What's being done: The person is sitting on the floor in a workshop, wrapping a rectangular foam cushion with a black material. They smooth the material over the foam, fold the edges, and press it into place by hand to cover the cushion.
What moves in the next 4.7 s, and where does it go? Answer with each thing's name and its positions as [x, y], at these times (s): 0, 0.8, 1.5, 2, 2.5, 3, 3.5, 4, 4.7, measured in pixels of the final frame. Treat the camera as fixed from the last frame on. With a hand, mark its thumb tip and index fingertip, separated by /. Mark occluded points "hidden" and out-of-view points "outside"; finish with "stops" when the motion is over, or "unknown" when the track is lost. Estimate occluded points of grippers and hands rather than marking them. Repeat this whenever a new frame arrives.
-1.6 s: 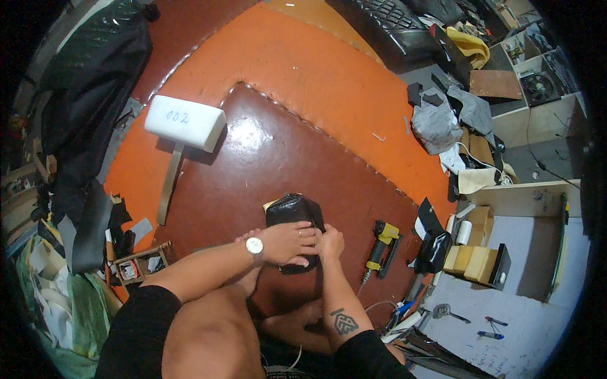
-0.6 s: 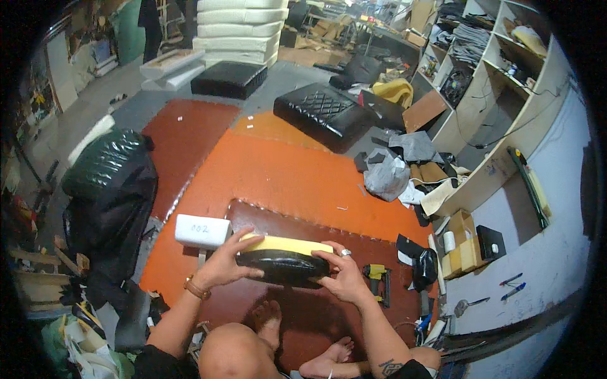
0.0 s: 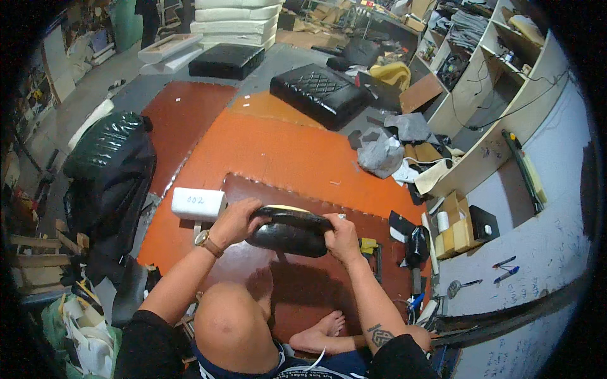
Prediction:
foam headrest cushion with black leather cover and metal bar: [289, 232] [277, 276] [286, 236] [274, 245] stops
left hand: [265, 220]/[261, 212] [261, 246]/[252, 259] [268, 231]/[269, 225] [258, 256]/[257, 243] [256, 249]/[254, 244] [256, 248]/[253, 245] [270, 250]/[265, 243] [283, 225]/[274, 234] [287, 221]/[274, 236]
right hand: [328, 229]/[322, 217] [300, 255]/[304, 260] [260, 258]/[268, 254] [266, 274]/[267, 258] [256, 273]/[258, 265] [254, 266]/[256, 267] [268, 274]/[269, 261] [269, 267]/[268, 249] [271, 252]/[271, 246]

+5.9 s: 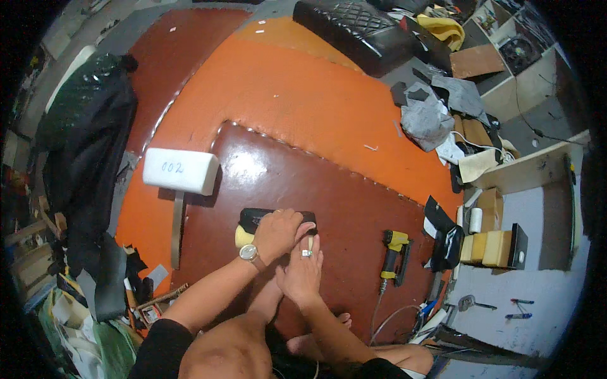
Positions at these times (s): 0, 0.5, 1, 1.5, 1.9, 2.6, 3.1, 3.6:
foam headrest cushion with black leather cover and metal bar: [275, 226] [279, 224] [278, 227] [280, 227] stops
left hand: [316, 226]/[299, 225] [315, 234]/[299, 228] [312, 231]/[293, 231] [294, 224]/[278, 226] [290, 220]/[273, 224] [284, 213]/[272, 224] [290, 214]/[274, 222] [290, 209]/[275, 219]
right hand: [282, 267]/[302, 236] [282, 254]/[287, 251] [280, 249]/[294, 245] [279, 253]/[289, 247] [268, 262]/[278, 243] [268, 255]/[276, 249] [261, 263]/[266, 257] [263, 262]/[268, 251]

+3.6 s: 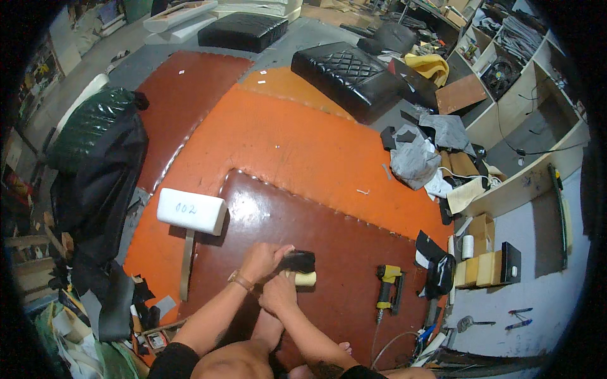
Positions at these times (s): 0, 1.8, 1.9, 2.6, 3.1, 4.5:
foam headrest cushion with black leather cover and metal bar: [285, 265] [271, 282] [271, 284] [267, 282] [269, 281] [267, 273]
left hand: [291, 248]/[277, 258] [258, 290]/[256, 271] [255, 294]/[254, 276] [253, 295]/[249, 285] [245, 296]/[248, 288] [245, 286]/[240, 278]
right hand: [266, 296]/[270, 286] [291, 294]/[291, 280] [291, 301]/[290, 288] [288, 298]/[288, 287] [292, 302]/[291, 293] [286, 289]/[293, 275]

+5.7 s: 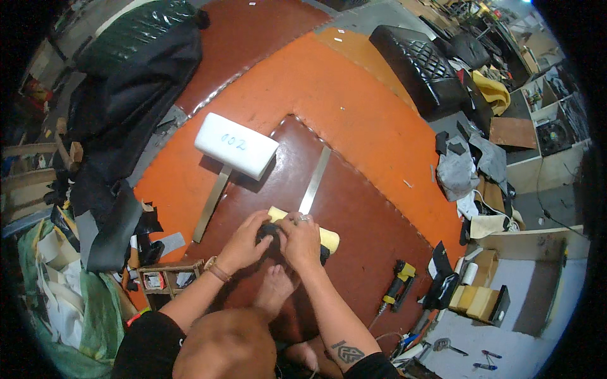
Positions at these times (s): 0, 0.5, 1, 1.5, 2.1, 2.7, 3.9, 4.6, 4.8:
foam headrest cushion with black leather cover and metal bar: [298, 238] [307, 244] [298, 261] [296, 264] [295, 262] [295, 261] [292, 260] stops
left hand: [271, 240]/[267, 218] [298, 247]/[293, 229] [297, 247]/[278, 241] [294, 257]/[283, 248] [308, 270]/[309, 260] [310, 268]/[309, 259] [308, 269]/[307, 260] [312, 262]/[304, 259] [313, 257]/[304, 255]
right hand: [280, 230]/[280, 222] [324, 257]/[328, 248] [318, 257]/[321, 256] [312, 277]/[317, 272] [310, 273]/[313, 269] [319, 277]/[322, 275] [316, 271]/[320, 264] [320, 265]/[320, 262] [317, 260]/[316, 259]

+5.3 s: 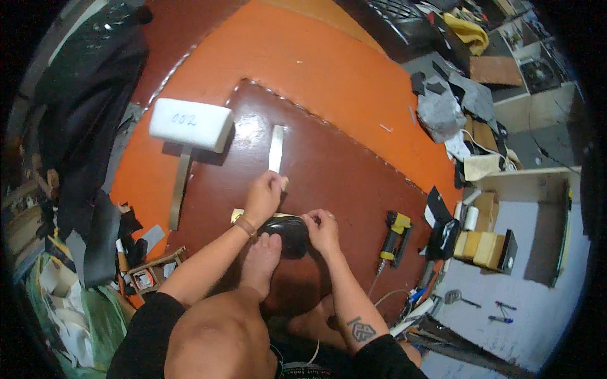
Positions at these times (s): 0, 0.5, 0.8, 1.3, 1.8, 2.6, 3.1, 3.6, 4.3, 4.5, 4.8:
left hand: [281, 180]/[279, 180] [247, 239]/[241, 226] [247, 234]/[245, 227] [245, 233]/[242, 226] [249, 241]/[240, 226] [245, 208]/[243, 211] [245, 198]/[243, 206] [240, 197]/[241, 202] [241, 198]/[238, 202] [250, 187]/[246, 192] [296, 235]/[290, 214]
right hand: [305, 217]/[308, 216] [259, 236]/[256, 227] [260, 232]/[254, 225] [256, 230]/[245, 221] [249, 219]/[251, 213] [252, 210]/[252, 207] [257, 215]/[256, 213] [246, 211]/[239, 199] [281, 214]/[283, 212] [289, 219]/[289, 224] [295, 211]/[293, 216]

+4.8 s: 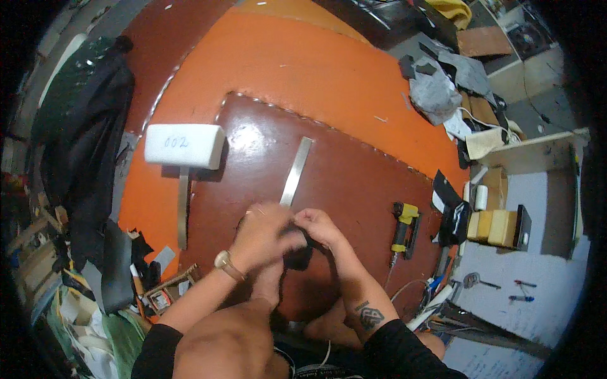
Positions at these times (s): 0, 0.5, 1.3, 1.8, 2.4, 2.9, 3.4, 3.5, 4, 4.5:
foam headrest cushion with black leather cover and metal bar: [278, 238] [266, 235] [264, 233] [270, 233] [274, 220] [269, 215] stops
left hand: [299, 241]/[290, 220] [301, 264]/[299, 227] [307, 250]/[297, 224] [312, 248]/[299, 217] [247, 193]/[243, 186] [255, 126]/[234, 97] [305, 218]/[308, 196] [306, 221]/[310, 198] [309, 224]/[313, 205] [308, 227]/[311, 199]
right hand: [296, 215]/[295, 220] [308, 242]/[301, 231] [303, 257]/[301, 250] [313, 233]/[307, 225] [299, 215]/[303, 200] [318, 236]/[315, 236] [307, 234]/[302, 227] [308, 234]/[302, 226] [311, 212]/[307, 201] [316, 220]/[315, 216]

